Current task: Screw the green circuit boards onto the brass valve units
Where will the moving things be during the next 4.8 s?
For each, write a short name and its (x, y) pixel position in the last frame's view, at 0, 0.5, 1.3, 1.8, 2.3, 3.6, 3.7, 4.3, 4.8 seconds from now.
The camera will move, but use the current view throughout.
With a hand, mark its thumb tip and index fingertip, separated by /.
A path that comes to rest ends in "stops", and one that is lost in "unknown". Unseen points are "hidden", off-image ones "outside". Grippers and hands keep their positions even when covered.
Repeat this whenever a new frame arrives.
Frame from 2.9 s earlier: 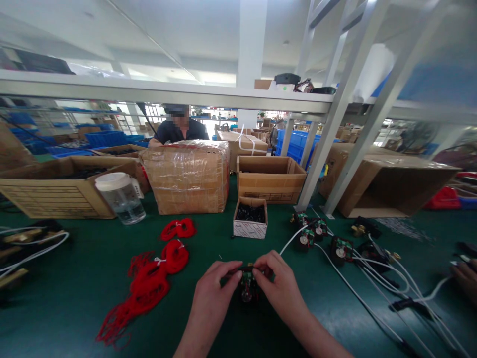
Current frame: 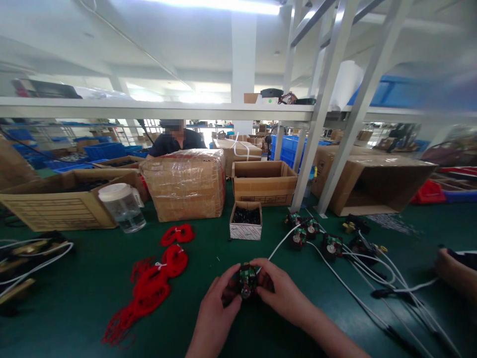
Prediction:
small black plastic part: hidden hidden hidden hidden (244, 211) (254, 282) (253, 282) (251, 284) hidden
right hand: (261, 292)/(249, 269) (260, 294)/(249, 270) (261, 284)/(253, 254) (240, 217)/(243, 213) (243, 214)/(245, 213) (258, 287)/(257, 290) (256, 286)/(256, 289) (255, 282)/(256, 288) (281, 267)/(264, 255)

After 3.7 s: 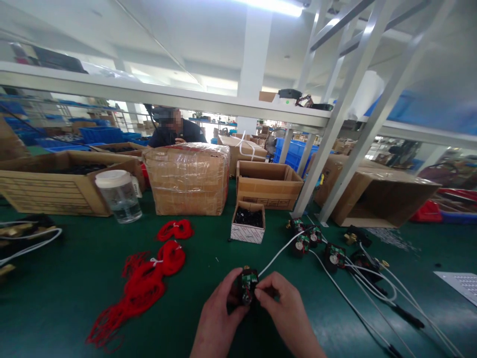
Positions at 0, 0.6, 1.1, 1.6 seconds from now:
black valve unit with green circuit board and white cable: (247, 286) (246, 287) (247, 286) (262, 264)
left hand: (242, 308)/(241, 272) (239, 311)/(242, 272) (240, 309)/(237, 272) (257, 275)/(250, 251)
right hand: (259, 293)/(258, 296) (257, 289)/(258, 295) (283, 274)/(265, 259) (322, 284)/(305, 266)

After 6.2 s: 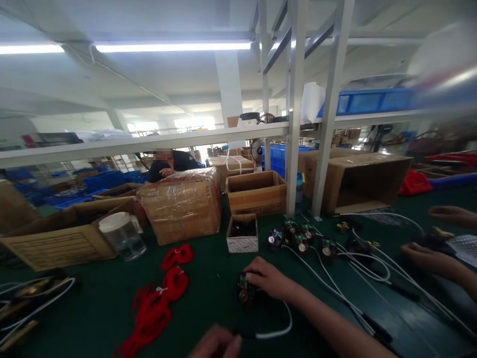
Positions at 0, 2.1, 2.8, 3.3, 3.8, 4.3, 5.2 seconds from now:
thin red string loop: hidden hidden (139, 312) (129, 291) (199, 283) (231, 289) (242, 290)
left hand: (242, 321)/(240, 301) (183, 334)/(188, 316) (132, 314)/(140, 313) (131, 285)/(130, 286) (195, 282)/(192, 280) (230, 287)/(226, 286) (240, 296)/(239, 293)

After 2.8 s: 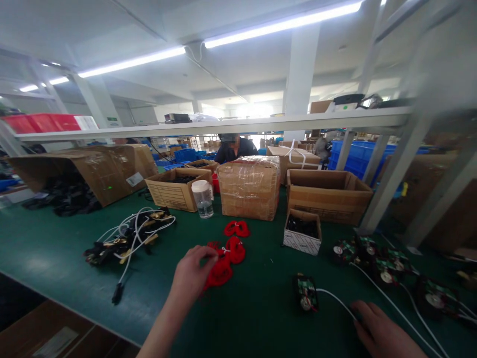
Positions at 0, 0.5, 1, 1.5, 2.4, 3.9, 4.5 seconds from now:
thin red string loop: (217, 259) (218, 241) (277, 261) (305, 280) (310, 287) (318, 302) (326, 324)
left hand: (214, 258)/(217, 259) (220, 237)/(217, 237) (276, 259)/(268, 254) (306, 279)/(298, 275) (308, 292)/(305, 287) (326, 312)/(320, 297) (326, 313)/(321, 299)
right hand: (358, 319)/(347, 310) (358, 321)/(346, 314) (315, 286)/(303, 279) (320, 285)/(309, 284) (317, 290)/(316, 289) (324, 301)/(319, 299) (332, 314)/(317, 307)

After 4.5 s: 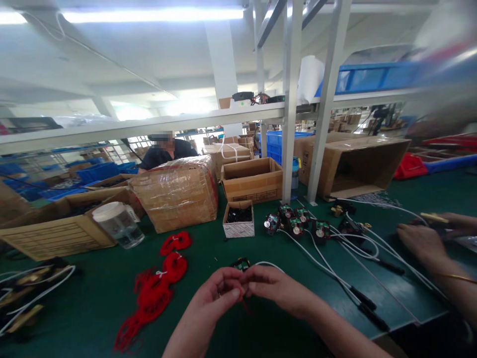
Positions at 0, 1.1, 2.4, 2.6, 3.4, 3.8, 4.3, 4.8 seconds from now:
thin red string loop: (244, 298) (242, 281) (240, 278) (240, 277) hidden hidden hidden hidden
left hand: (242, 289)/(242, 277) (238, 283)/(241, 284) (235, 278)/(237, 281) (235, 277)/(237, 281) (231, 267)/(233, 270) (231, 264)/(232, 263) stops
right hand: (247, 287)/(240, 287) (250, 279)/(247, 280) (248, 274)/(244, 277) (249, 272)/(246, 274) (247, 265)/(243, 268) (245, 260)/(240, 262) stops

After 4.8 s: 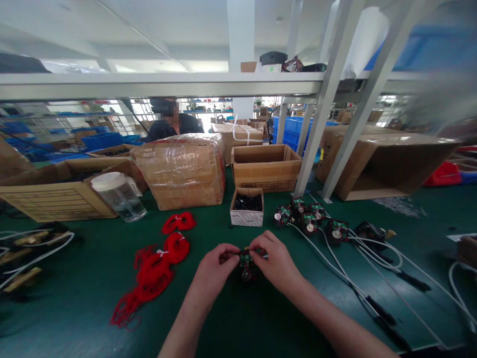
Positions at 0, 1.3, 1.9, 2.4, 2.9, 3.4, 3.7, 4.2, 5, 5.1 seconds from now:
left hand: (239, 258)/(240, 254) (242, 255)/(241, 257) (239, 269)/(240, 254) (243, 282)/(240, 253) (249, 283)/(238, 252) (239, 290)/(233, 251) stops
right hand: (255, 253)/(251, 253) (255, 252)/(251, 251) (263, 265)/(250, 252) (263, 278)/(250, 250) (261, 281)/(251, 251) (245, 198)/(247, 196) (240, 205)/(242, 200) stops

